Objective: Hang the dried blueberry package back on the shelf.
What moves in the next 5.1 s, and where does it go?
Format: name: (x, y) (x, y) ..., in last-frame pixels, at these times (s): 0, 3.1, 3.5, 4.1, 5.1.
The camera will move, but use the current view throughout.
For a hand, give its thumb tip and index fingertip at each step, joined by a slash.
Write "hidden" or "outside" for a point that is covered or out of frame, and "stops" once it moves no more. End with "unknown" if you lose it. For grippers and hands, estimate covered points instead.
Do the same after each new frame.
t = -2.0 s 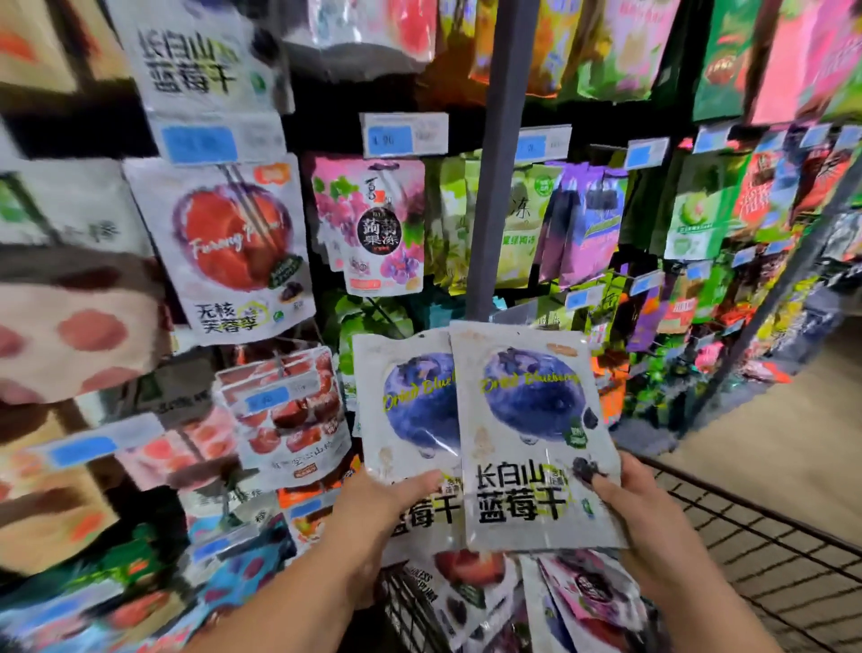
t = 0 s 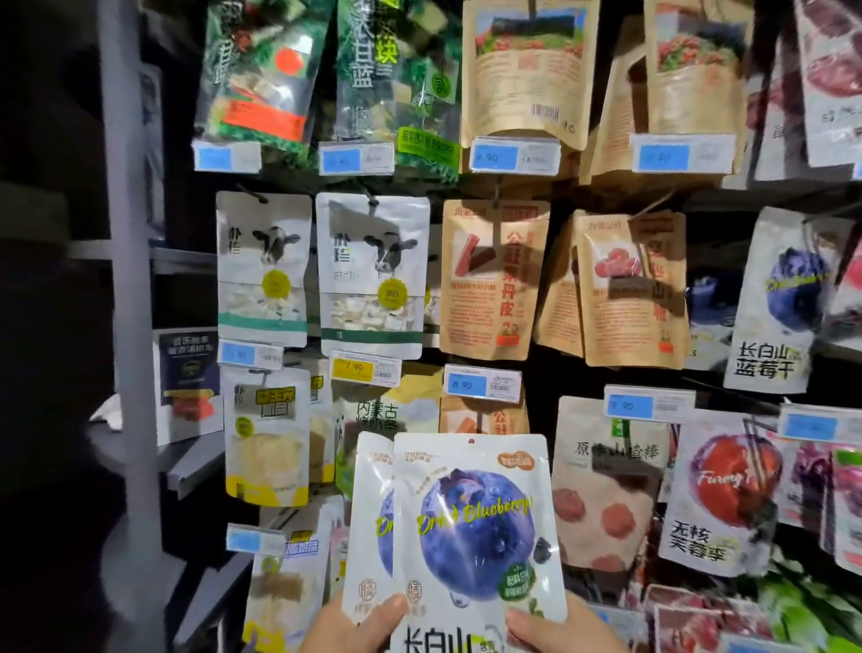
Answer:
white dried blueberry pouch: (480, 549) (857, 303) (817, 307) (844, 297) hidden
white dried blueberry pouch: (376, 539) hidden hidden (773, 373) outside
right hand: (505, 611)/(498, 563) outside (858, 328)/(849, 320) outside outside

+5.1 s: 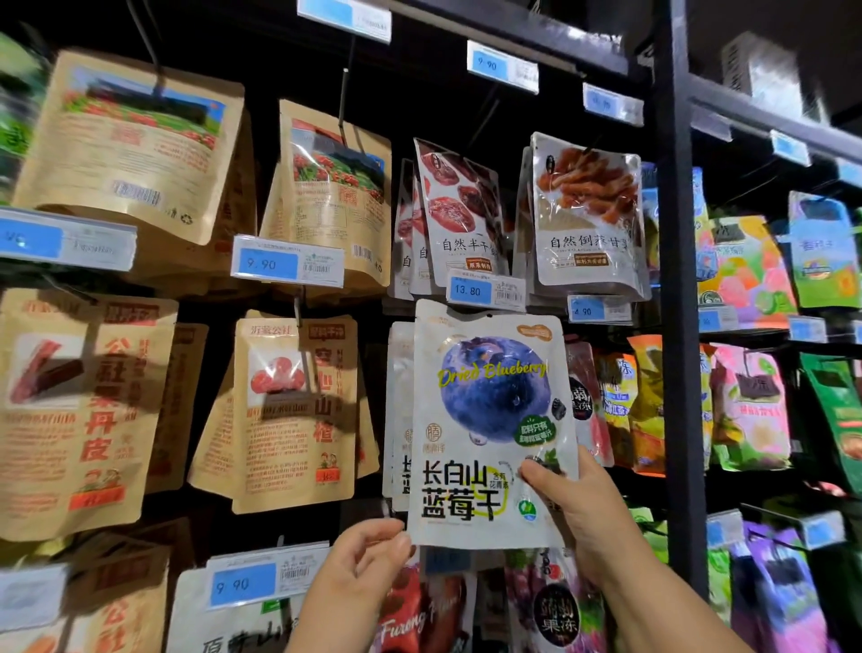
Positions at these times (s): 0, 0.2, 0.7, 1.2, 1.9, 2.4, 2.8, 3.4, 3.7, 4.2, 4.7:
white dried blueberry pouch: (493, 425) (482, 415) (477, 415) (479, 414) (483, 413) (477, 424) (465, 423) (447, 415) (440, 418) (427, 415) (425, 418)
left hand: (408, 541)/(406, 533) (397, 547)/(395, 543) (392, 563)/(365, 522) (323, 577)/(327, 526) (310, 540)/(327, 521) (319, 583)/(329, 559) (314, 590)/(328, 563) (312, 570)/(322, 552) (311, 575)/(324, 554) (306, 555)/(322, 536) (470, 604)/(477, 586)
right hand: (514, 470)/(522, 442) (510, 457)/(514, 431) (506, 457)/(509, 432) (507, 453)/(511, 431) (508, 455)/(512, 432) (508, 460)/(511, 434) (496, 452)/(499, 435) (465, 450)/(471, 437) (458, 449)/(468, 439) (456, 452)/(471, 455) (554, 554)/(562, 560)

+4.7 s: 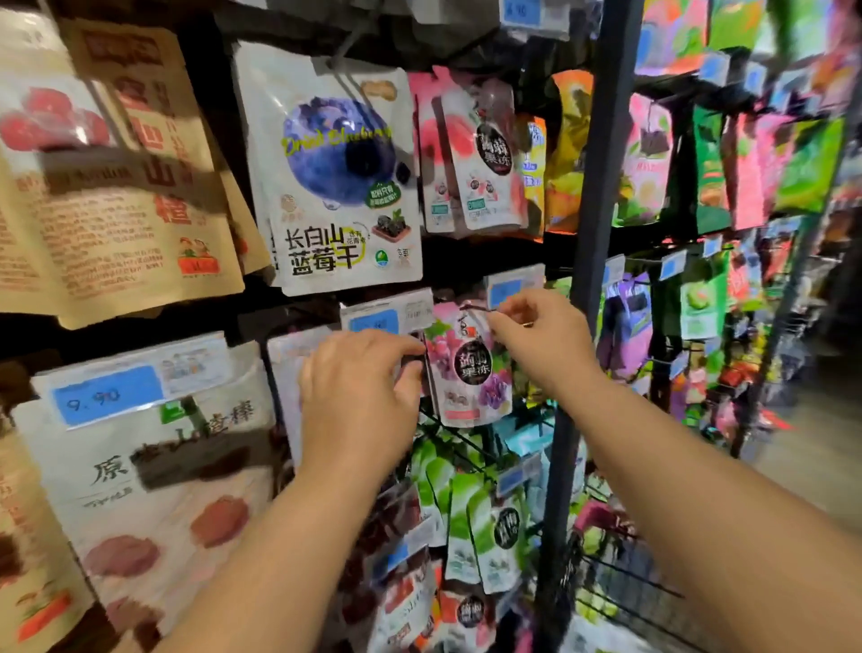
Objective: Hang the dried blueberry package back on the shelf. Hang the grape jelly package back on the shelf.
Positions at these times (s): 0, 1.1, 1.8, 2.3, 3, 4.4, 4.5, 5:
left hand: (415, 365)/(420, 349) outside outside outside outside outside outside outside
right hand: (491, 312)/(498, 317) outside outside outside outside outside outside outside

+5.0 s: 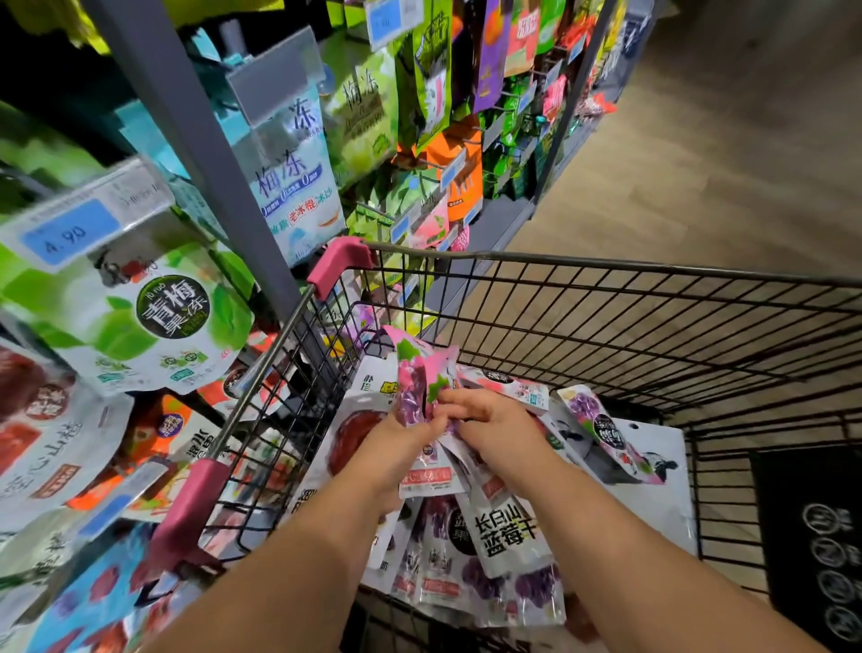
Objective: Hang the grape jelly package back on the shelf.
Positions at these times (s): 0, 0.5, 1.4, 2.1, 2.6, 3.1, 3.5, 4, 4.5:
pink grape jelly pouch: (415, 417) (346, 383) outside hidden outside outside outside hidden hidden
pink grape jelly pouch: (446, 404) (435, 388) outside hidden outside hidden hidden outside outside
left hand: (451, 419)/(450, 402) (379, 367)/(380, 377) outside unknown
right hand: (456, 428)/(432, 396) (456, 428)/(457, 404) outside/(14, 187) unknown

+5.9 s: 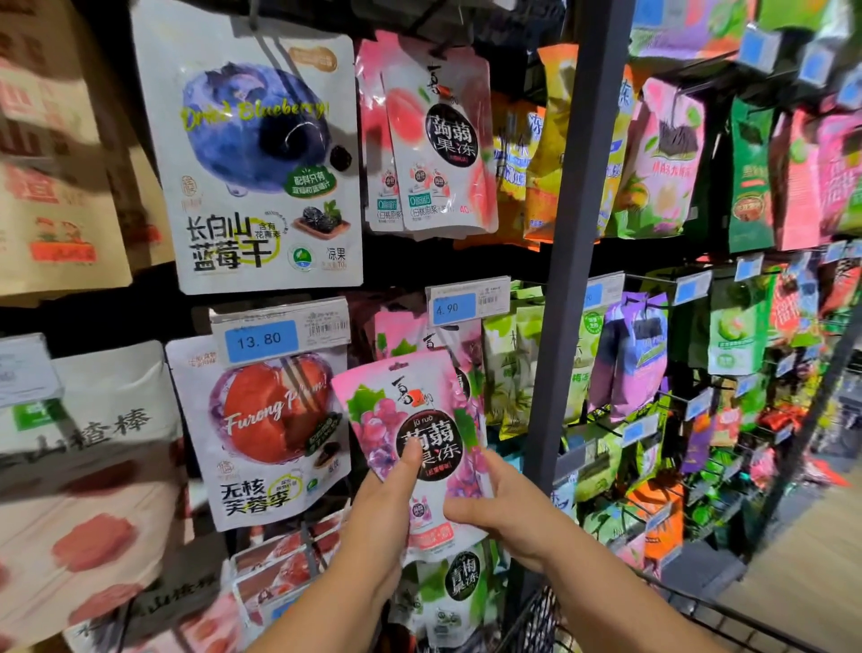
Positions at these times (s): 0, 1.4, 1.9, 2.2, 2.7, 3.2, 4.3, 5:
pink grape jelly pouch: (418, 451) (440, 394) (442, 394) (445, 392) stops
left hand: (427, 431)/(421, 434) (418, 422)/(412, 450) (412, 428)/(413, 444) (419, 450)/(421, 463) (501, 540)/(496, 551) outside outside outside
right hand: (438, 512)/(437, 451) (454, 409)/(459, 406) (452, 412)/(457, 431) (461, 426)/(469, 438) (524, 509)/(521, 536) outside outside outside

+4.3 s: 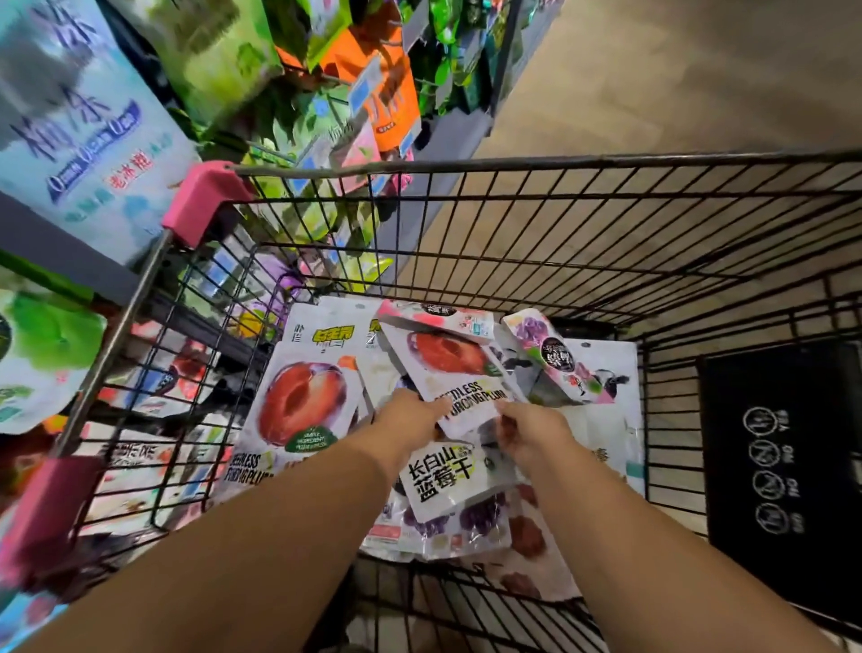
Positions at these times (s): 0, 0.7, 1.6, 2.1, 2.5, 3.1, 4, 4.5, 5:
white seedless plum pouch: (451, 372) (372, 385) hidden hidden hidden hidden hidden hidden hidden
left hand: (449, 399)/(438, 412) (354, 396)/(356, 386) unknown
right hand: (487, 411)/(491, 417) (400, 424)/(425, 449) unknown

